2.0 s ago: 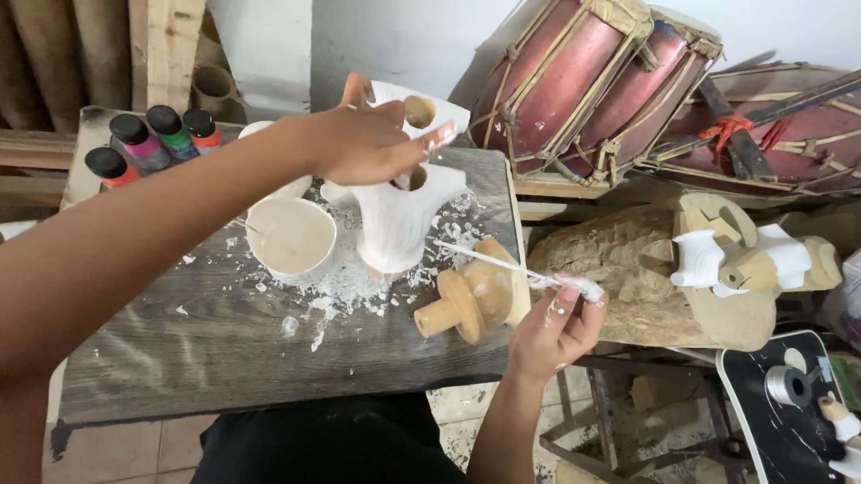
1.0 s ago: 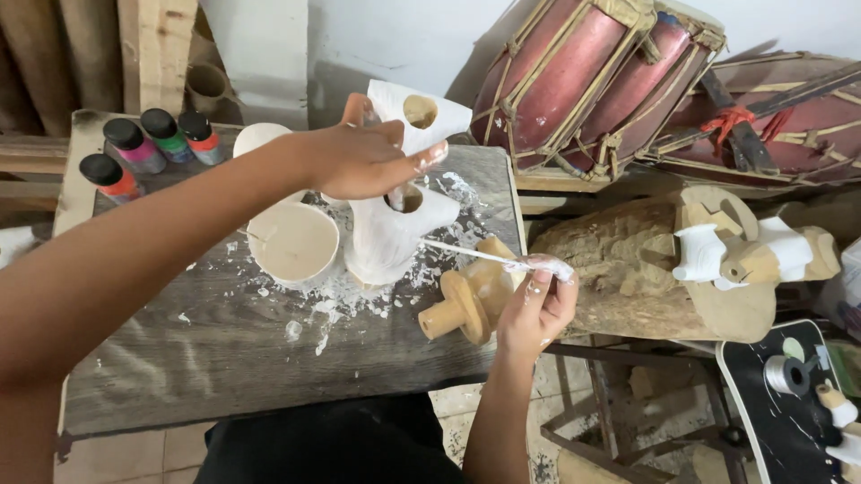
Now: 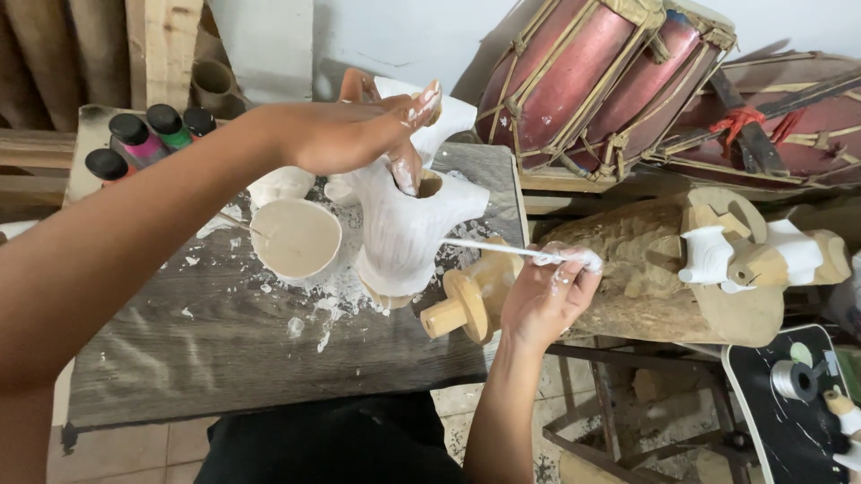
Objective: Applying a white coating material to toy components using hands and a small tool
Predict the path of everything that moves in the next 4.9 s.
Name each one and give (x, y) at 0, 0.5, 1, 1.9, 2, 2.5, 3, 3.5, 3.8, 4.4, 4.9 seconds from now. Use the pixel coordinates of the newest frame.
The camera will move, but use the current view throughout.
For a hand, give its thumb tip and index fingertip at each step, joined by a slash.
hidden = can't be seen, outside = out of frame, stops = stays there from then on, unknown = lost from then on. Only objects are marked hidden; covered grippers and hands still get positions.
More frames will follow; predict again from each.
white-coated wooden puppet torso: (405, 229) (405, 226) (398, 220) (403, 217) (403, 216) (403, 216) (404, 217) (409, 216) (429, 207) (531, 184) (514, 184)
thin white-coated brush: (519, 251) (521, 247) (506, 261) (496, 273) (491, 285) (468, 303) (472, 308) (492, 307) (544, 309) (596, 331) (575, 330)
left hand: (431, 94)/(418, 199) (431, 91)/(433, 112) (444, 100)/(431, 119) (453, 96)/(422, 187) (451, 104)/(455, 98) (453, 100)/(450, 118) (460, 97)/(422, 181) (469, 102)/(419, 168) (514, 93)/(439, 164) (634, 134)/(526, 165) (590, 179)/(523, 163)
right hand: (576, 266)/(574, 253) (579, 261)/(574, 252) (554, 278)/(548, 269) (543, 302)/(541, 288) (527, 307)/(535, 294) (496, 325)/(487, 305) (503, 332)/(502, 326) (524, 336)/(524, 329) (589, 344)/(600, 335) (644, 370)/(635, 364) (619, 367)/(616, 360)

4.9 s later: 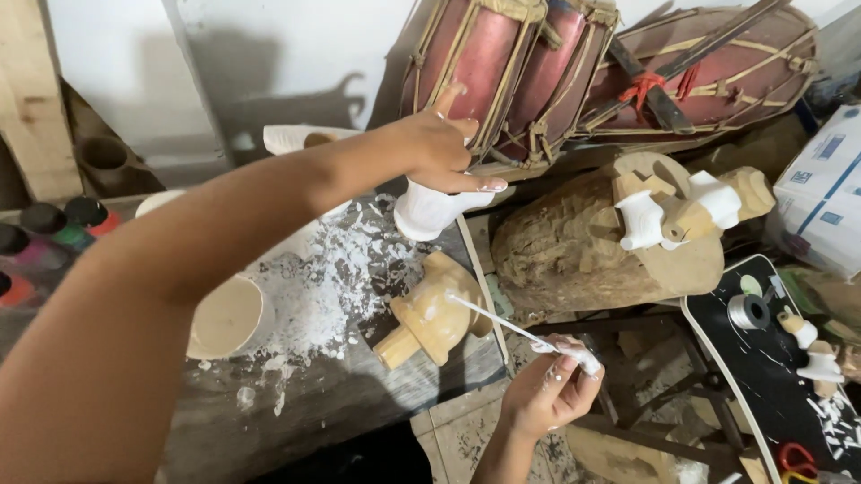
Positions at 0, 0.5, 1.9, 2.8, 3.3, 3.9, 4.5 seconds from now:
white-coated wooden puppet torso: (303, 140) (303, 140) (303, 140) (303, 140) (277, 190) (259, 186) (150, 274)
thin white-coated brush: (525, 333) (510, 333) (492, 308) (495, 309) (501, 308) (507, 310) (472, 309)
left hand: (501, 188)/(442, 180) (492, 184)/(427, 182) (379, 144)/(307, 171) (383, 122)/(341, 149) (402, 125)/(348, 133) (373, 86)/(296, 168) (336, 76)/(322, 168)
right hand: (571, 361)/(568, 355) (556, 359)/(551, 358) (541, 327)/(539, 326) (545, 330)/(538, 328) (552, 331)/(547, 333) (557, 334)/(552, 330) (523, 324)/(514, 326)

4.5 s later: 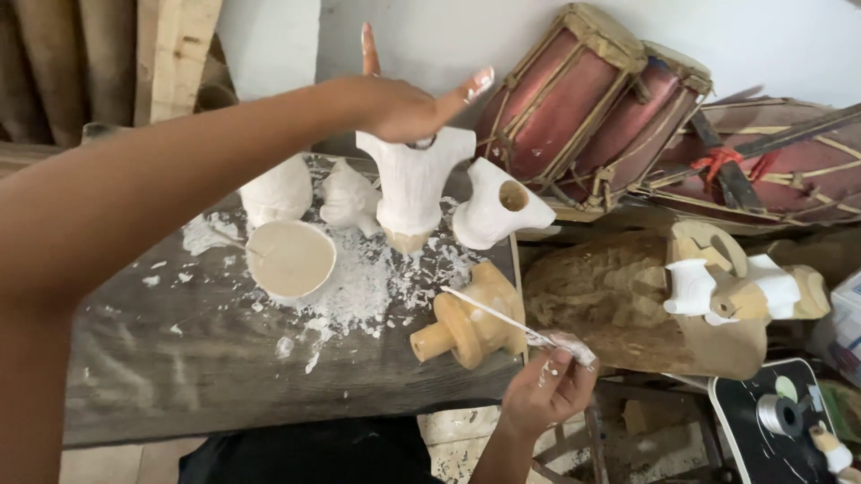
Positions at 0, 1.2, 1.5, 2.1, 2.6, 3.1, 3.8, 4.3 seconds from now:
white-coated wooden puppet torso: (412, 181) (288, 232) (273, 225) (286, 207) (318, 220) (311, 204) (342, 209) (365, 202)
thin white-coated brush: (519, 325) (342, 274) (403, 283) (461, 261) (468, 258) (476, 271) (483, 262) (485, 272)
left hand: (487, 78)/(423, 159) (449, 155)/(403, 221) (444, 145)/(370, 213) (455, 136)/(381, 206) (456, 138)/(408, 199) (465, 130)/(418, 191) (447, 122)/(432, 161) (432, 127)/(426, 140)
right hand: (568, 352)/(557, 352) (341, 288)/(330, 291) (452, 302)/(445, 296) (510, 279)/(500, 275) (515, 279)/(506, 274) (526, 288)/(519, 285) (533, 283)/(528, 282) (534, 285)/(529, 282)

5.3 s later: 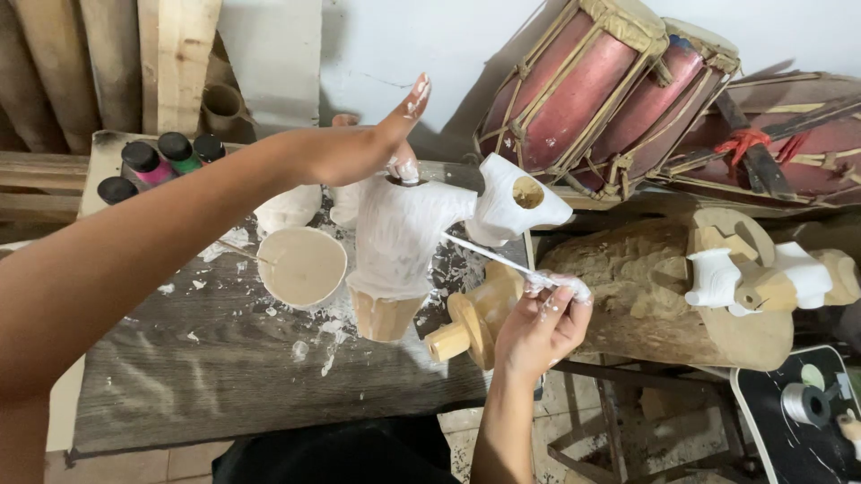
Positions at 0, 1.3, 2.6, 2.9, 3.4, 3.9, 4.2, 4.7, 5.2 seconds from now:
white-coated wooden puppet torso: (398, 242) (407, 245) (427, 268) (425, 252) (413, 245) (412, 240) (410, 241) (408, 220) (396, 215)
thin white-coated brush: (515, 266) (510, 251) (555, 285) (554, 287) (561, 286) (559, 283) (552, 283) (531, 261) (524, 250)
left hand: (422, 96)/(428, 73) (394, 64)/(421, 143) (397, 77)/(444, 187) (390, 70)/(448, 174) (387, 154)/(415, 70) (372, 63)/(430, 161) (371, 70)/(423, 137) (371, 63)/(418, 156) (370, 65)/(405, 158)
right hand: (568, 295)/(561, 284) (545, 281)/(540, 274) (593, 321)/(590, 309) (599, 322)/(594, 311) (613, 328)/(612, 323) (608, 328)/(602, 323) (598, 327)/(595, 323) (577, 296)/(572, 284) (570, 282)/(563, 271)

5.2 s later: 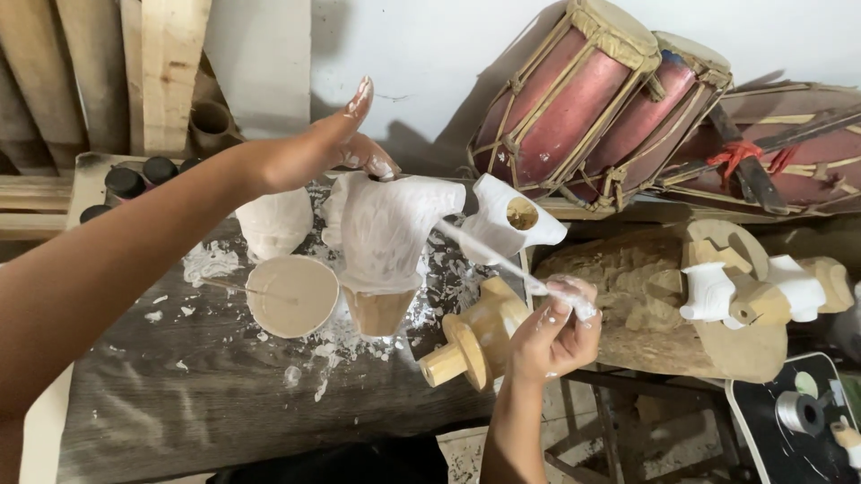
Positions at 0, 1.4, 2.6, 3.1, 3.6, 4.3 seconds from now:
white-coated wooden puppet torso: (386, 238) (393, 245) (396, 267) (397, 274) (392, 279) (391, 283)
thin white-coated brush: (517, 270) (507, 302) (514, 283) (517, 286) (506, 284) (502, 305)
left hand: (355, 90)/(395, 177) (373, 94)/(399, 164) (459, 161)/(461, 162) (443, 195)/(467, 167) (456, 204)/(466, 175) (483, 207)/(464, 182)
right hand: (563, 303)/(557, 291) (555, 327)/(546, 316) (569, 309)/(554, 301) (563, 310)/(552, 301) (552, 304)/(541, 298) (544, 322)/(530, 312)

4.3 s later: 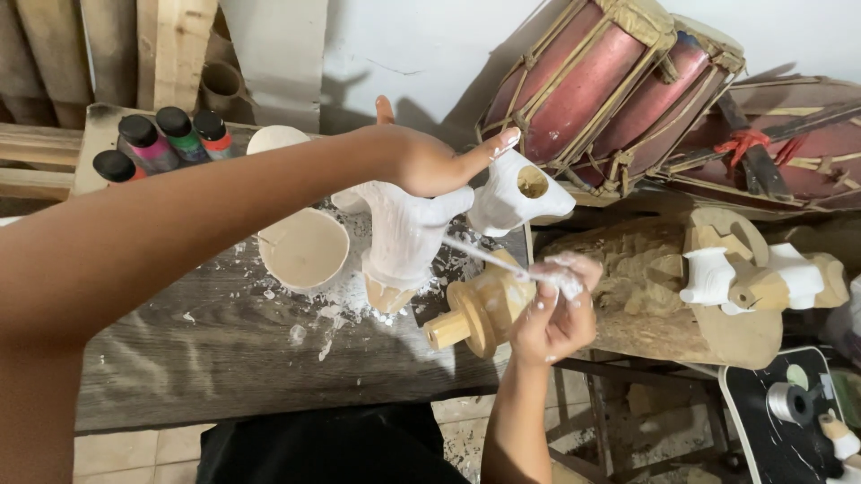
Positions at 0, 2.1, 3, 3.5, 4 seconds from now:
thin white-coated brush: (511, 266) (392, 292) (385, 295) (403, 295) (410, 280)
left hand: (503, 157)/(480, 143) (545, 159)/(466, 190) (540, 159)/(467, 168) (543, 155)/(476, 177) (545, 148)/(473, 162)
right hand: (553, 283)/(540, 274) (402, 332)/(402, 323) (386, 346)/(388, 341) (524, 298)/(479, 320) (499, 260)/(492, 300)

